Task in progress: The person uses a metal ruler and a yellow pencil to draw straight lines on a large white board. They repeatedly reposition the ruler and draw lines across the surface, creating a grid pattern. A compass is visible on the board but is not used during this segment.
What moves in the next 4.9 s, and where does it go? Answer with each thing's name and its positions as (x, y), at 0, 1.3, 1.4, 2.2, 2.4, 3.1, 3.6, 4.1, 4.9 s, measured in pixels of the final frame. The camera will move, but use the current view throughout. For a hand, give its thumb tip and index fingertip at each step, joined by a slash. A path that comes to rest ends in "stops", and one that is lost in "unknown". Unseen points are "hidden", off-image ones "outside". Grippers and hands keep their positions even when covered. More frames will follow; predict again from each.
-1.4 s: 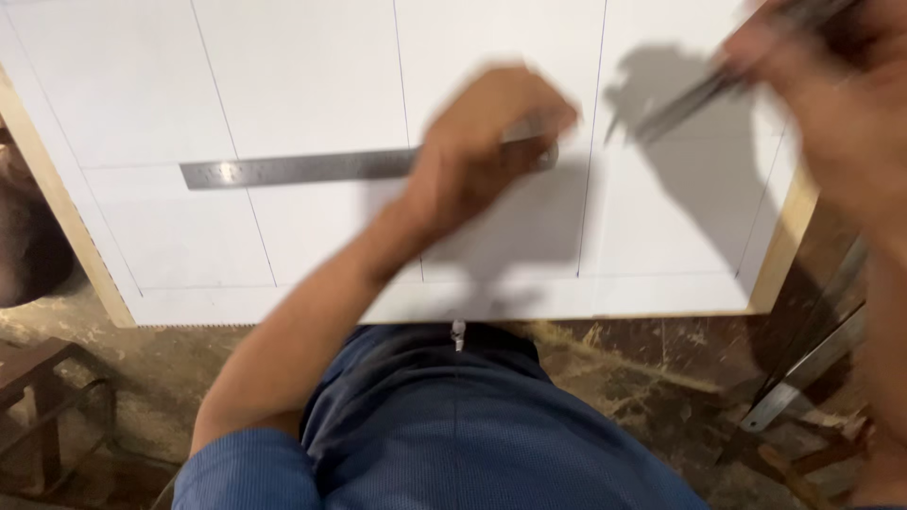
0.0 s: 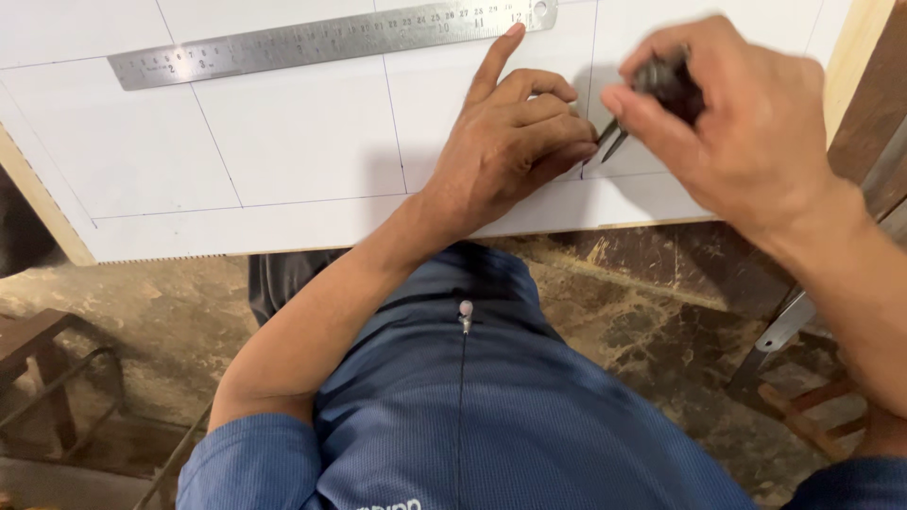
metal divider compass: (641, 102) (865, 69) stops
large white gridded board: (411, 92) (411, 92) (411, 92) (411, 92) (411, 92) (411, 92) (411, 92) outside (377, 59)
long dark metal straightedge: hidden hidden hidden hidden hidden outside outside (689, 16) (601, 41)
long dark metal straightedge: hidden outside outside (771, 299) stops
left hand: (591, 149)/(583, 136) (518, 67)/(477, 92) (523, 71)/(491, 86) (537, 65)/(515, 76) (535, 63)/(513, 74) (547, 101)/(558, 49) (521, 120)/outside (100, 103)/(12, 85) (539, 71)/outside
right hand: (606, 91)/(643, 61) outside (902, 40)/outside outside outside (861, 253)/(877, 257) (886, 247)/(827, 269) (685, 248)/(696, 218) unknown

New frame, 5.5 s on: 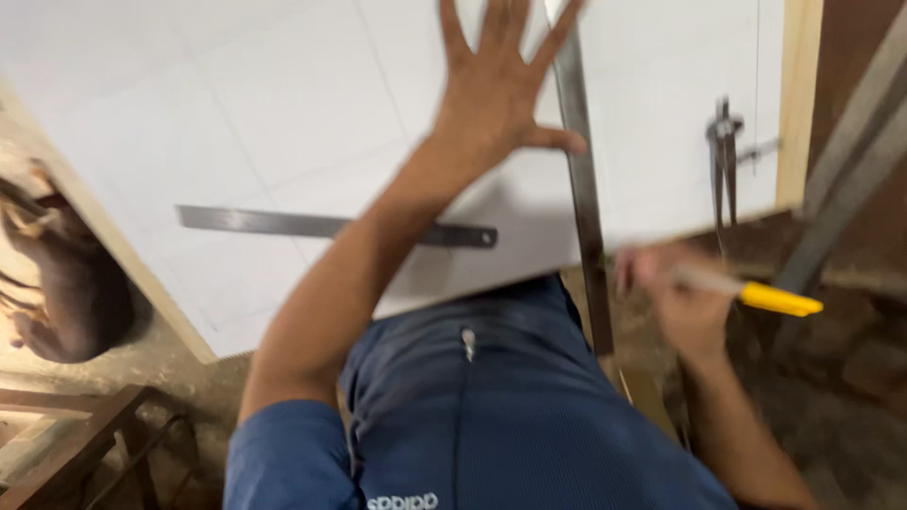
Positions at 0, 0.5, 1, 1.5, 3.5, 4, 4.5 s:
long dark metal straightedge: (578, 149) (580, 157) (581, 165) (569, 111) (568, 122) (609, 173) (604, 164)
yellow-capped pen: (737, 289) (699, 262) (684, 258) (661, 262) (751, 78) (709, 277) (697, 274)
right hand: (639, 267)/(635, 274) (632, 217)/(646, 214) (620, 219)/(632, 214) (611, 223)/(622, 217) (662, 71)/(661, 80) (646, 244)/(661, 234) (635, 239)/(645, 234)

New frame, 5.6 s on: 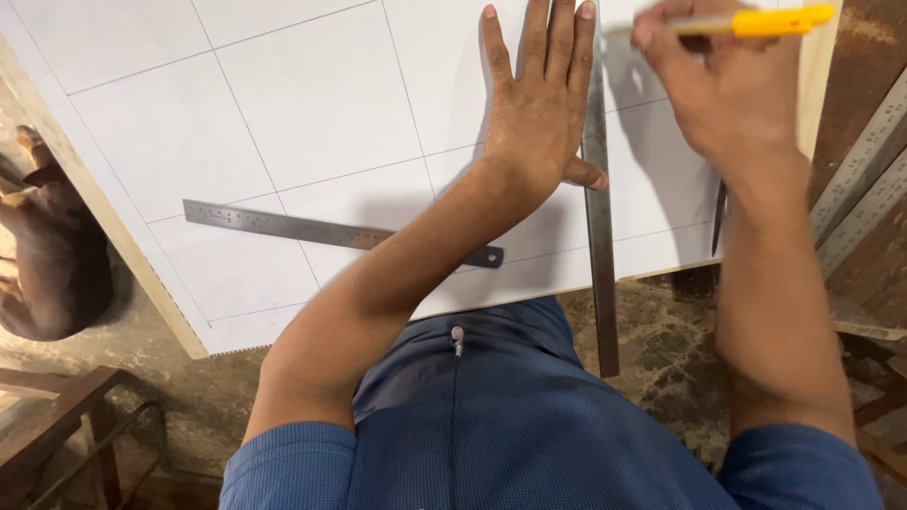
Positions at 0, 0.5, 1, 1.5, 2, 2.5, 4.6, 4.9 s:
large white gridded board: (418, 142) (418, 142) (418, 142) (418, 142) (418, 142) (477, 129) (487, 132) (487, 132)
long dark metal straightedge: (595, 156) (596, 160) (600, 170) (603, 180) (605, 174) (618, 139) (567, 193) (553, 170)
yellow-capped pen: (720, 24) (712, 28) (724, 199) (711, 245) (728, 257) (660, 327) (670, 315) (655, 320)
left hand: (598, 191)/(580, 11) (601, 190)/(584, 12) (599, 192)/(581, 21) (604, 195)/(583, 28) (606, 195)/(582, 26) (203, 182)/(175, 181) (568, 182)/(510, 70) (566, 181)/(509, 31)
right hand: (641, 35)/(643, 35) (644, 35)/(650, 36) (664, 182)/(667, 164) (649, 227)/(652, 212) (675, 239)/(672, 225) (627, 306)/(650, 285) (613, 271)/(624, 264) (601, 270)/(610, 263)

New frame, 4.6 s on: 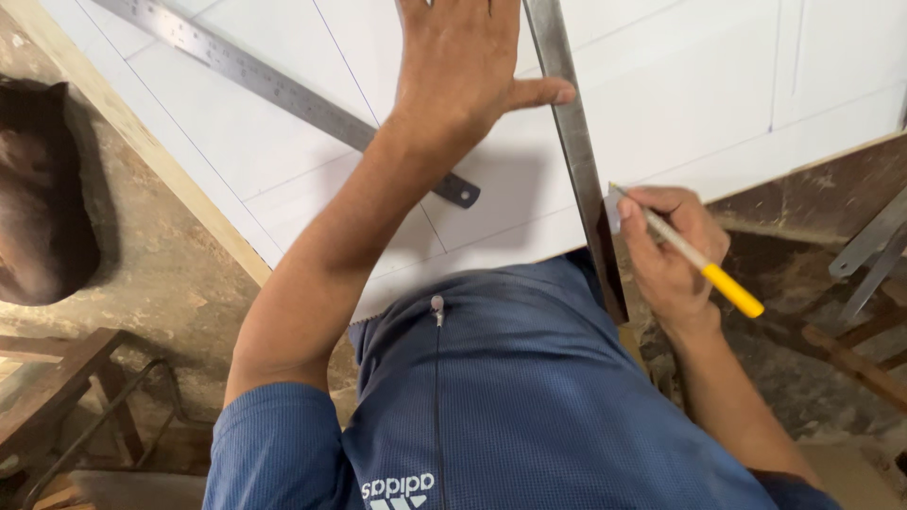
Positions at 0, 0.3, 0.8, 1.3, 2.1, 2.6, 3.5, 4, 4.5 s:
long dark metal straightedge: (571, 120) (555, 92) (553, 73) (544, 66) (551, 71) (551, 71) (576, 126) (576, 126) (566, 124)
yellow-capped pen: (689, 252) (672, 258) (671, 257) (662, 248) outside outside (682, 273) (671, 271) (660, 267)
right hand: (624, 207)/(637, 199) (611, 207)/(621, 198) (610, 207)/(622, 201) (604, 208)/(613, 199) outside outside (631, 226)/(641, 212) (624, 217)/(628, 206) (614, 219)/(618, 211)

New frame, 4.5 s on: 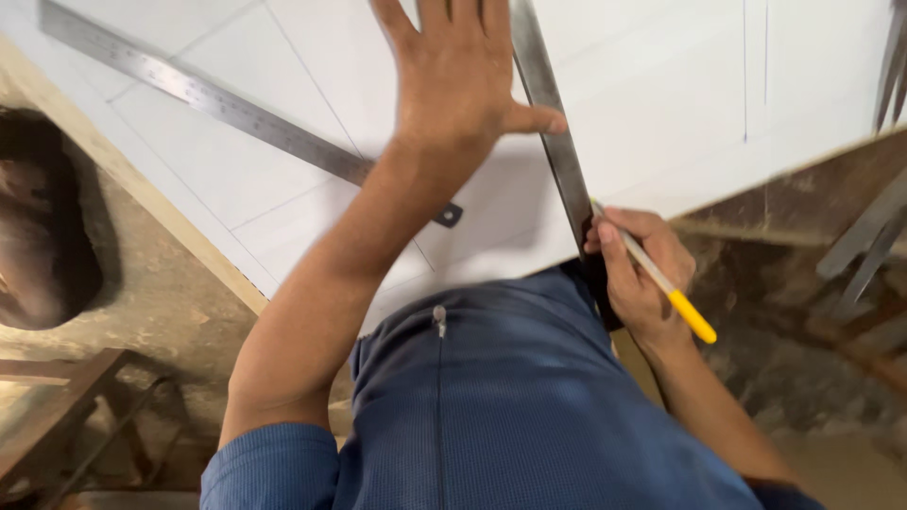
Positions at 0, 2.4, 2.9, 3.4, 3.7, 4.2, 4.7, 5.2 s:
long dark metal straightedge: (557, 135) hidden (567, 128) (560, 130) (537, 88) (509, 13) (517, 36) (536, 69)
yellow-capped pen: (656, 276) (696, 191) (684, 154) (723, 205) (717, 175) (718, 145) stops
right hand: (609, 228)/(612, 220) (626, 179)/(628, 166) (608, 127)/(608, 114) (655, 182)/(656, 161) (651, 147)/(654, 123) (660, 122)/(660, 98) (659, 126)/(657, 105) (660, 128)/(662, 106)

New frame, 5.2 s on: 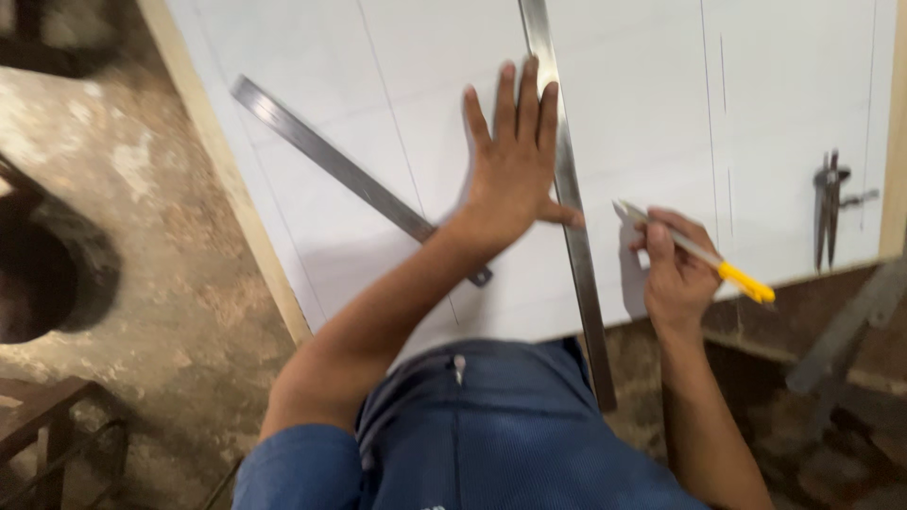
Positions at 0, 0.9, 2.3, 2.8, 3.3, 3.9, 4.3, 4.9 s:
long dark metal straightedge: (565, 177) (571, 208) (584, 208) (584, 211) (584, 203) (586, 202) (571, 181) (670, 192)
yellow-capped pen: (699, 254) (697, 251) (645, 344) (642, 340) (681, 91) (656, 87) (626, 354) (690, 369)
left hand: (583, 234)/(544, 88) (581, 227)/(540, 80) (583, 205)/(543, 104) (585, 211)/(546, 75) (588, 215)/(559, 72) (591, 215)/(563, 74) (382, 205)/(273, 139) (235, 160)/(191, 135)
right hand: (654, 234)/(655, 220) (653, 225)/(652, 211) (626, 319)/(624, 303) (621, 316)/(628, 293) (621, 77)/(616, 91) (607, 82)/(610, 86) (595, 339)/(610, 320) (668, 349)/(687, 329)

